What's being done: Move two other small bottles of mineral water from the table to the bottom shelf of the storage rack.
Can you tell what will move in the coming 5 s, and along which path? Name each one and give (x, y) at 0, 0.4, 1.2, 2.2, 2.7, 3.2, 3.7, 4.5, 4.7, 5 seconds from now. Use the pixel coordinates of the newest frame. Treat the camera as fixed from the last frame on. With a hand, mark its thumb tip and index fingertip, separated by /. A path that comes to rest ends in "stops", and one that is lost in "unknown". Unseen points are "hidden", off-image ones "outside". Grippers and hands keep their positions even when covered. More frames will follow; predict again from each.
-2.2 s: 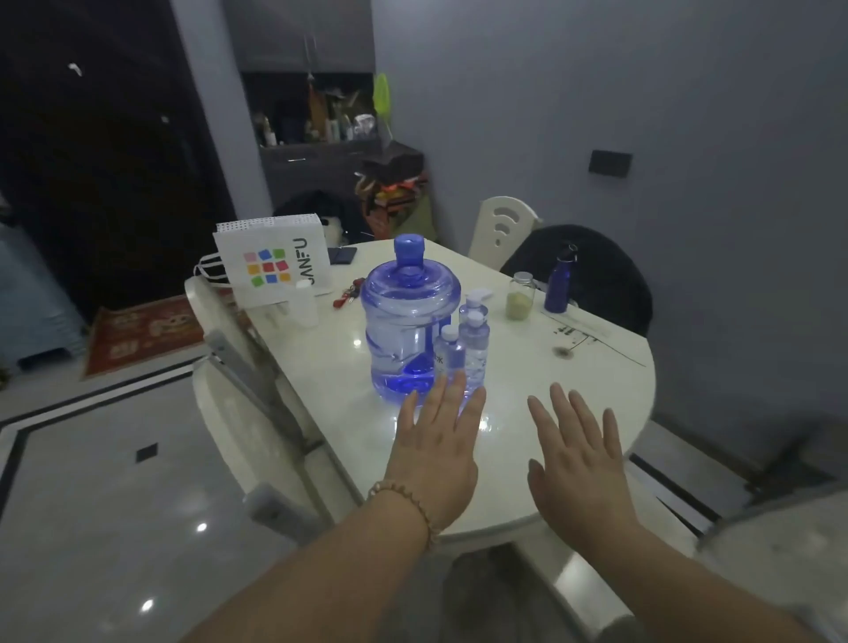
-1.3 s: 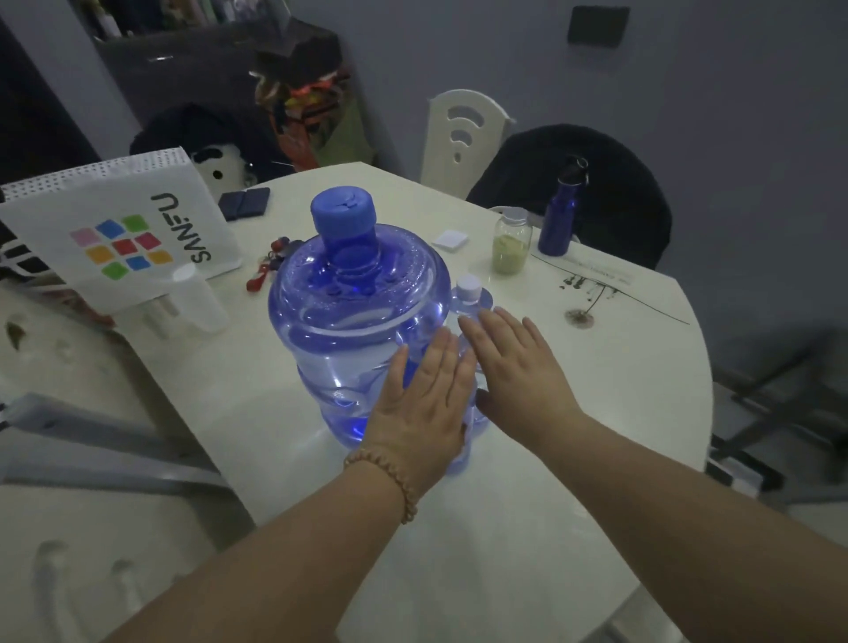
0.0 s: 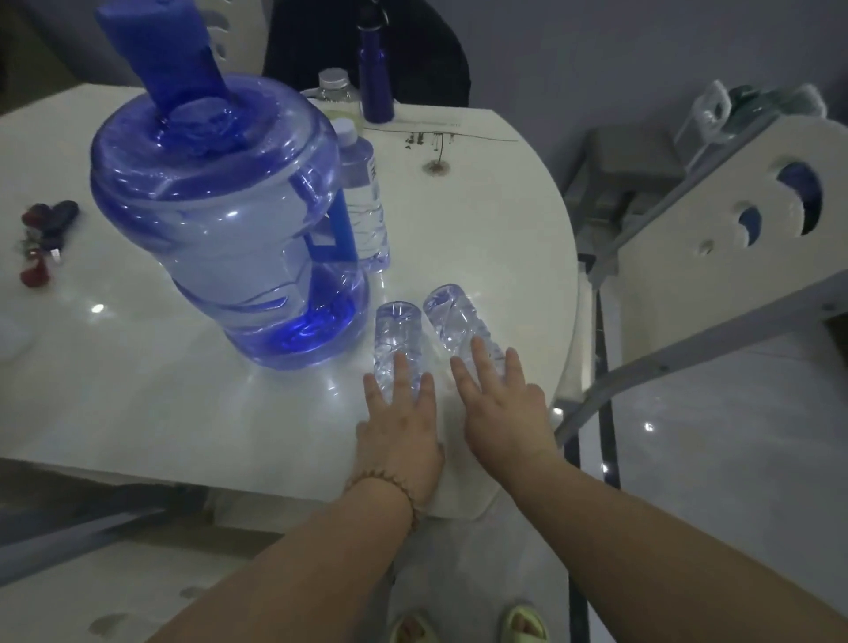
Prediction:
small clear water bottle: (399, 347) (439, 335) outside outside (774, 165) (698, 182) (690, 180) (695, 174) stops
small clear water bottle: (461, 331) (493, 333) outside outside (794, 171) (719, 186) (709, 184) (708, 176) stops
left hand: (430, 431)/(426, 367) (458, 413)/(448, 346) outside outside (777, 200)/(777, 173) (701, 205)/(701, 196) (692, 215)/(702, 189) (707, 191)/(709, 175) (696, 196)/(701, 176) (697, 197)/(700, 178)
right hand: (474, 407)/(458, 352) (521, 417)/(494, 359) outside outside (795, 202)/(786, 183) (711, 204)/(714, 195) (701, 209)/(702, 196) (699, 196)/(705, 182) (690, 203)/(701, 184) (684, 210)/(701, 186)

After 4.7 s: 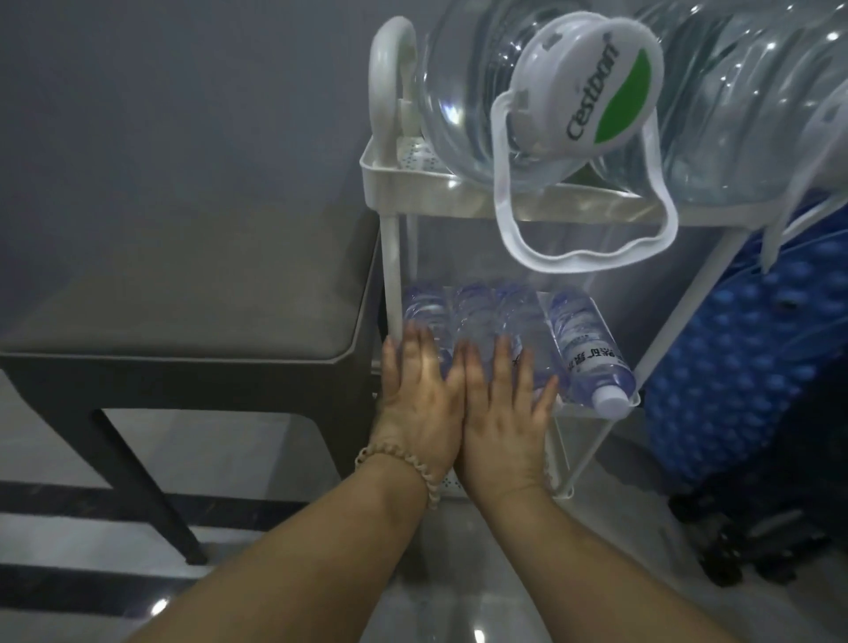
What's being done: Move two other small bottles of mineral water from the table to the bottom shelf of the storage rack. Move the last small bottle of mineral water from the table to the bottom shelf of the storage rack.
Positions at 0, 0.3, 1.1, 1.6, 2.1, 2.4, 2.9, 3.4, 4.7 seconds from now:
right hand: (460, 404)/(477, 345) (452, 422)/(476, 349) unknown

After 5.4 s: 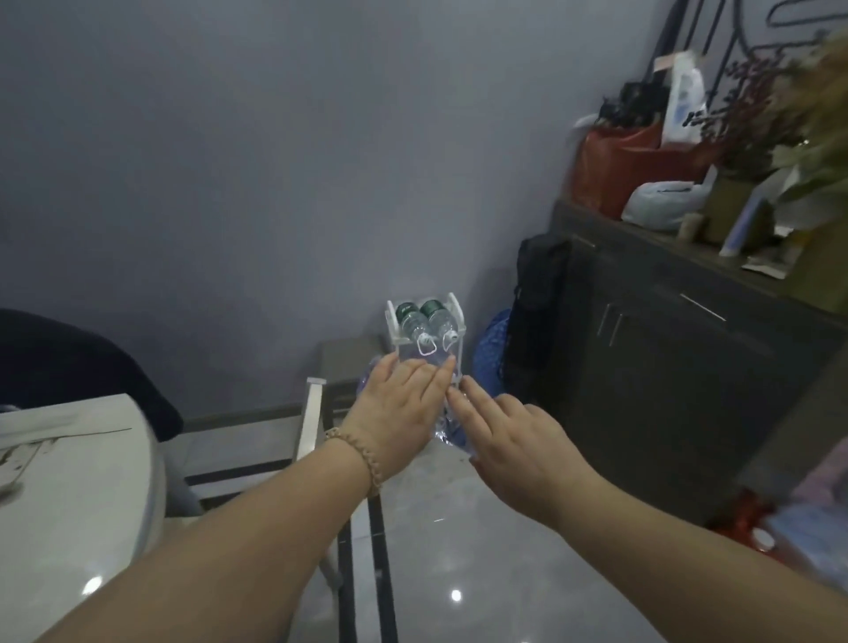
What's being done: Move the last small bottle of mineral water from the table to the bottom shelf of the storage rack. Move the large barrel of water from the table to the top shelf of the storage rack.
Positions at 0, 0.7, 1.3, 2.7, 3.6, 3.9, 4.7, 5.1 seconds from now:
small clear water bottle: (431, 411) (451, 339) (432, 309) (425, 307) (425, 307) (425, 307) hidden hidden
left hand: (429, 417)/(447, 355) (444, 325)/(457, 300) (430, 298)/(433, 276) (425, 321)/(412, 301) (428, 277)/(409, 249) (376, 284)/(358, 253) outside unknown
right hand: (470, 452)/(453, 384) (473, 343)/(461, 310) (446, 300)/(439, 281) (418, 308)/(422, 295) (426, 282)/(420, 256) (381, 292)/(371, 258) outside outside

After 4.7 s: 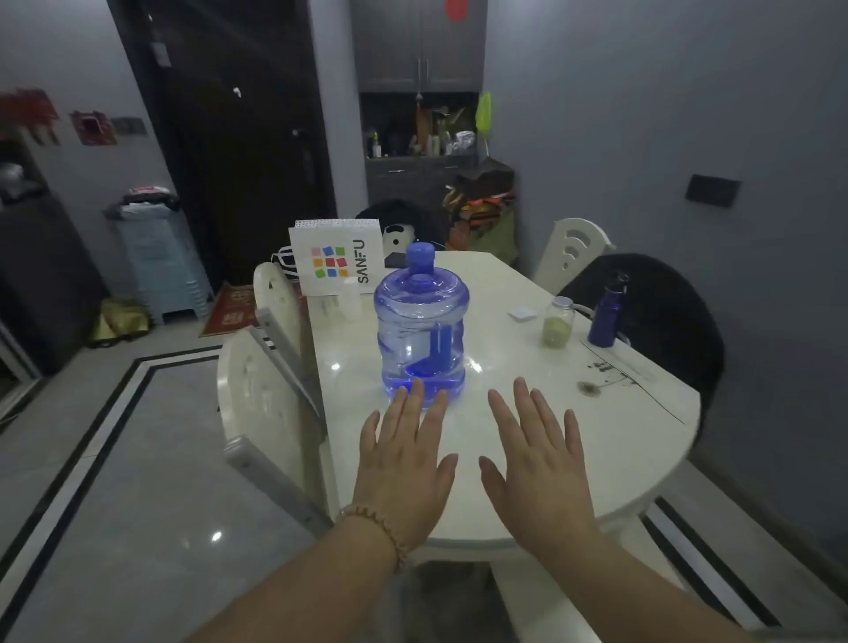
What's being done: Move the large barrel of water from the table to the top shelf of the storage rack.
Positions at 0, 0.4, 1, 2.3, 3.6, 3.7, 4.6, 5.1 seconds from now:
large blue water barrel: (421, 329) (421, 329) (448, 357) (439, 412) (430, 468) (429, 469) (419, 504) outside
left hand: (460, 446)/(440, 386) (386, 340)/(383, 301) (409, 271)/(413, 239) (421, 306)/(428, 281) (412, 359)/(437, 337) (409, 360)/(436, 326) (417, 379)/(434, 362) outside
right hand: (480, 464)/(496, 396) (416, 355)/(419, 307) (425, 337)/(424, 293) (409, 381)/(413, 343) (401, 418)/(395, 369) (406, 417)/(400, 371) (391, 460)/(392, 410) outside

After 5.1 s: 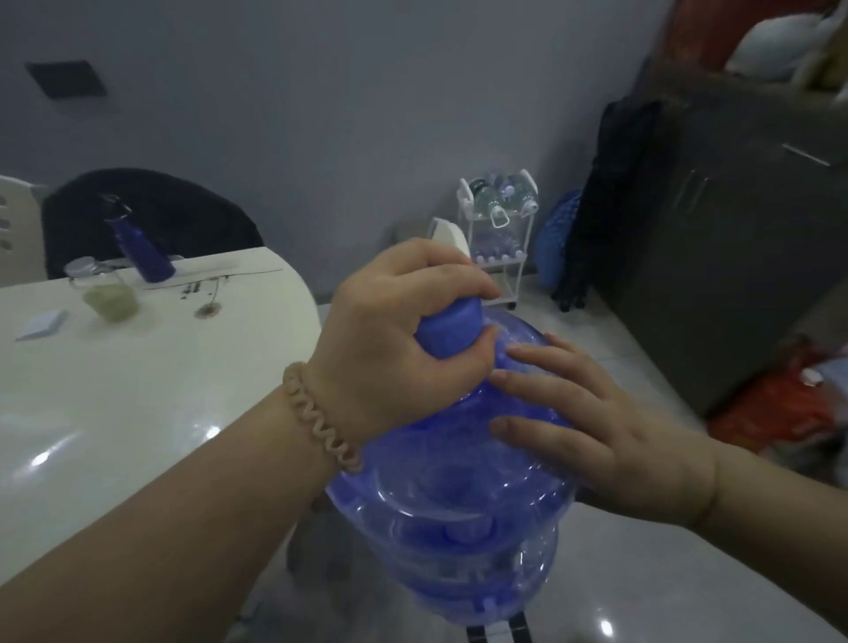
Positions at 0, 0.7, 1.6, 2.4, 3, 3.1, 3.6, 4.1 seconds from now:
large blue water barrel: (457, 471) (748, 300) (558, 155) (456, 112) (444, 111) (439, 114) (425, 133) (421, 141)
left hand: (490, 319)/(487, 284) (761, 203)/(764, 178) (556, 113)/(553, 103) (450, 83)/(446, 80) (438, 89)/(432, 90) (435, 94)/(430, 95) (422, 117)/(419, 115) (418, 127)/(415, 124)
right hand: (508, 453)/(487, 398) (765, 294)/(753, 261) (568, 165)/(558, 145) (465, 119)/(455, 111) (450, 120)/(441, 117) (447, 124)/(439, 119) (435, 142)/(427, 138) (431, 149)/(424, 145)

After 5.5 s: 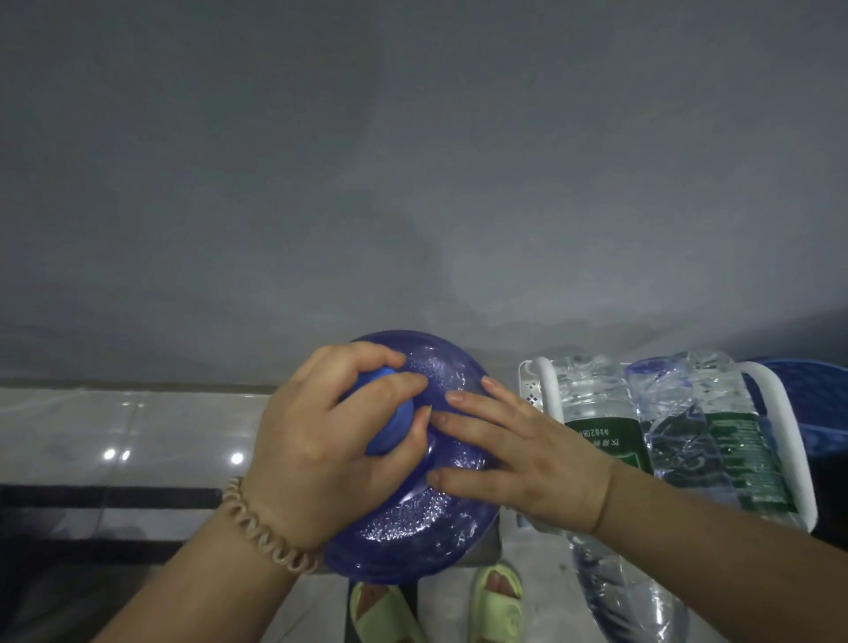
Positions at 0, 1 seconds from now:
large blue water barrel: (408, 461) (465, 493)
left hand: (423, 398)/(412, 374) (503, 465)/(486, 408)
right hand: (458, 456)/(429, 451) (530, 506)/(482, 482)

